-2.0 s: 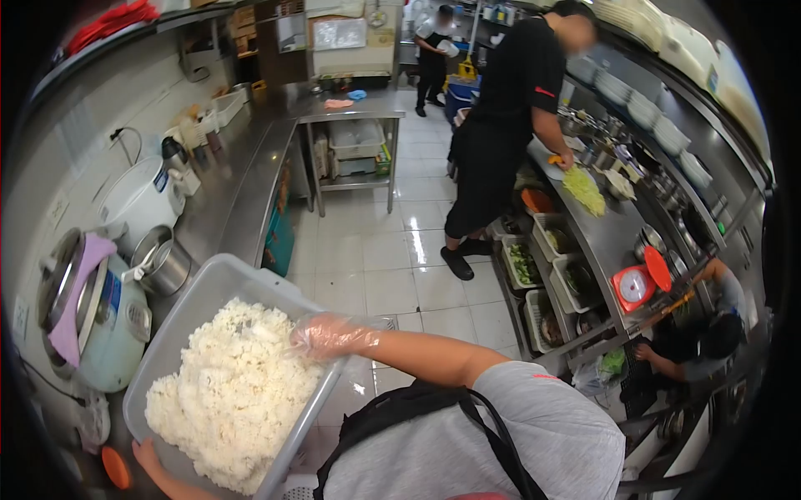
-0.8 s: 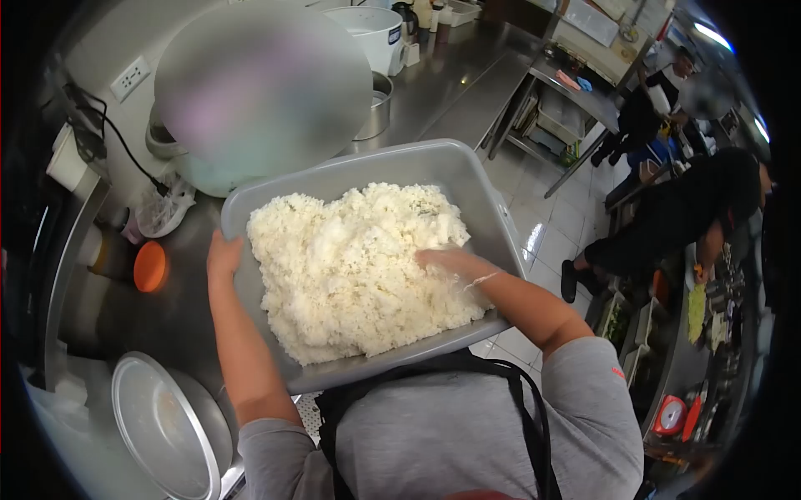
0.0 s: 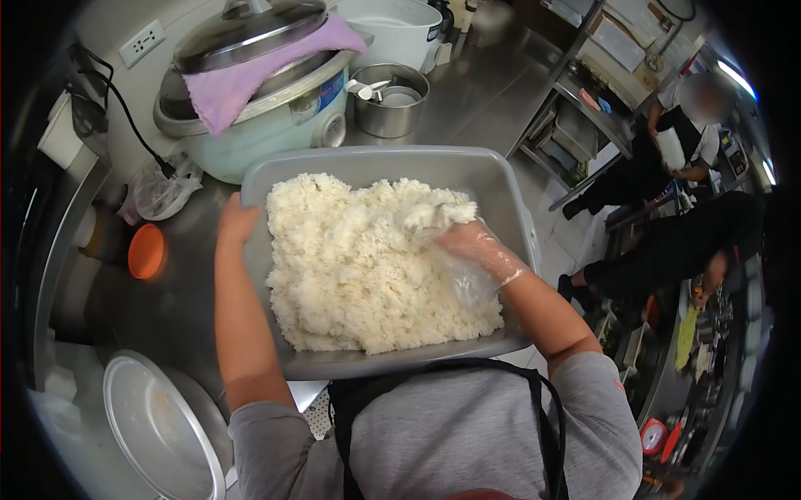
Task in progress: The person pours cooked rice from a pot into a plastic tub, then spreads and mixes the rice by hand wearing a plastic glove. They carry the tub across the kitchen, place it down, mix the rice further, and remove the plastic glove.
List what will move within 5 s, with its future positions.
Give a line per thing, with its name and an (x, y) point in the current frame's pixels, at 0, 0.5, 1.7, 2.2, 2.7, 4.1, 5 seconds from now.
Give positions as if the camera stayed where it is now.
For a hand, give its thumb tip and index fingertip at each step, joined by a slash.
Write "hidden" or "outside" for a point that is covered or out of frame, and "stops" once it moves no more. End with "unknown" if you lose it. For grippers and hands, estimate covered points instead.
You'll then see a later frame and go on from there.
cooked white rice: (373, 264) (374, 262) (365, 263) (367, 265) (379, 268) (396, 274) (381, 266)
right hand: (420, 246)/(429, 219) (385, 241)/(382, 237) (409, 186)/(405, 190) (421, 282)/(410, 251) (463, 297)/(453, 252) (475, 244)/(489, 218) (437, 297)/(434, 256)

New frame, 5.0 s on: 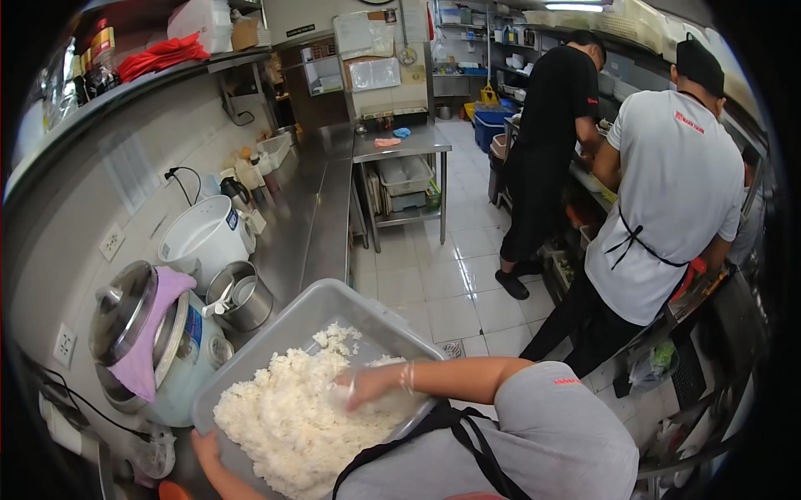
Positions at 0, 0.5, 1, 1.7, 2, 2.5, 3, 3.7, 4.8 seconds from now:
cooked white rice: (300, 419) (301, 420) (301, 421) (288, 431) (289, 427) (309, 416) stops

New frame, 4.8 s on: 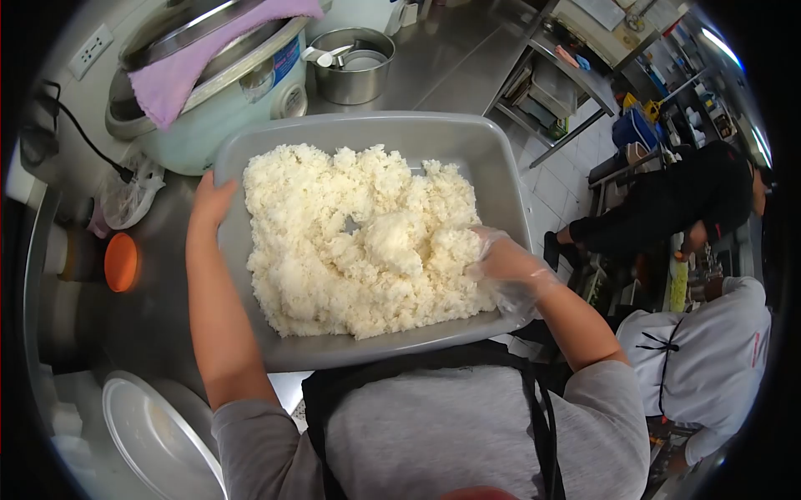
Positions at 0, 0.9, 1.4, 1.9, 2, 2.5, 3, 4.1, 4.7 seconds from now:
cooked white rice: (363, 244) (369, 243) (382, 244) stops
right hand: (467, 272)/(466, 233) (465, 251)/(475, 238) (483, 228)/(489, 216) (489, 241)/(498, 224) (487, 247)/(490, 233) (484, 250)/(486, 239) (482, 250)/(486, 237) (465, 265)/(466, 251) (466, 260)/(470, 252)

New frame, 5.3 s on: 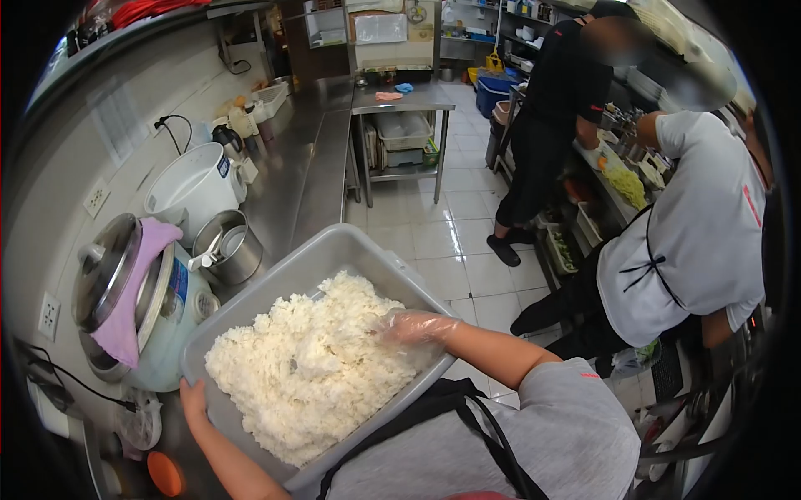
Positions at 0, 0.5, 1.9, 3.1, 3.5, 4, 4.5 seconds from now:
right hand: (384, 340)/(381, 335) (372, 335)/(380, 333) (371, 337)/(366, 310) (358, 355)/(344, 338) (366, 374)/(326, 344) (342, 367)/(332, 358) (339, 314)/(334, 295)

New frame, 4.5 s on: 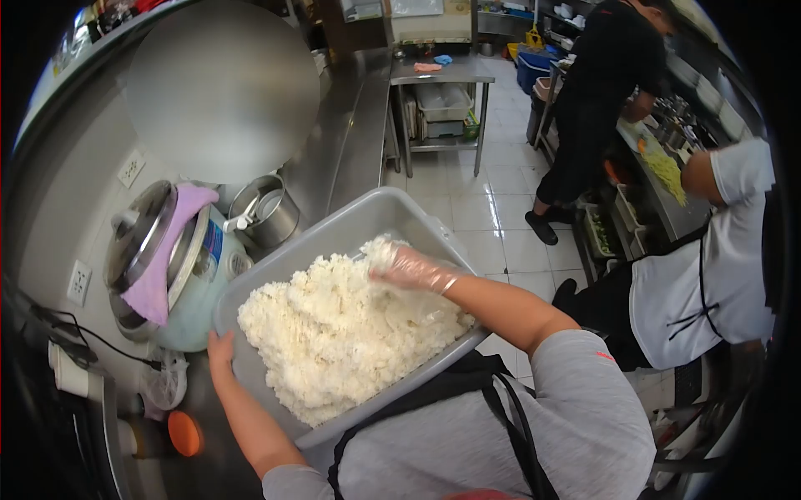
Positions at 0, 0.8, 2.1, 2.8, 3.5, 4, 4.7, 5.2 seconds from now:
left hand: (229, 331)/(220, 327) (229, 330)/(221, 327) (229, 330)/(219, 322) (228, 330)/(218, 324) (226, 356)/(219, 350) (224, 356)/(218, 351) (222, 355)/(212, 351) (225, 351)/(212, 347)
right hand: (371, 272)/(367, 253) (414, 321)/(373, 309) (397, 275)/(389, 254) (430, 295)/(424, 277) (426, 295)/(426, 274) (426, 297)/(425, 273) (427, 316)/(414, 273) (389, 315)/(367, 283)

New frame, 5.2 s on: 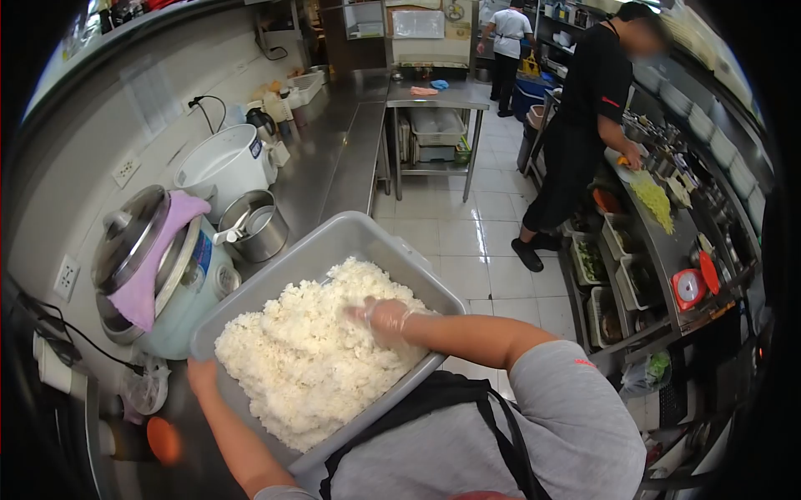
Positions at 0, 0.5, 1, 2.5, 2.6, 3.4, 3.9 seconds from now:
cooked white rice: (318, 354) (318, 354) (330, 346) (335, 341) (323, 348) (316, 355) (312, 356)
right hand: (372, 337)/(352, 304) (359, 309)/(360, 286) (351, 268)/(353, 274) (352, 375)/(309, 336) (329, 376)/(297, 351) (335, 340)/(319, 334) (406, 357)/(365, 334)

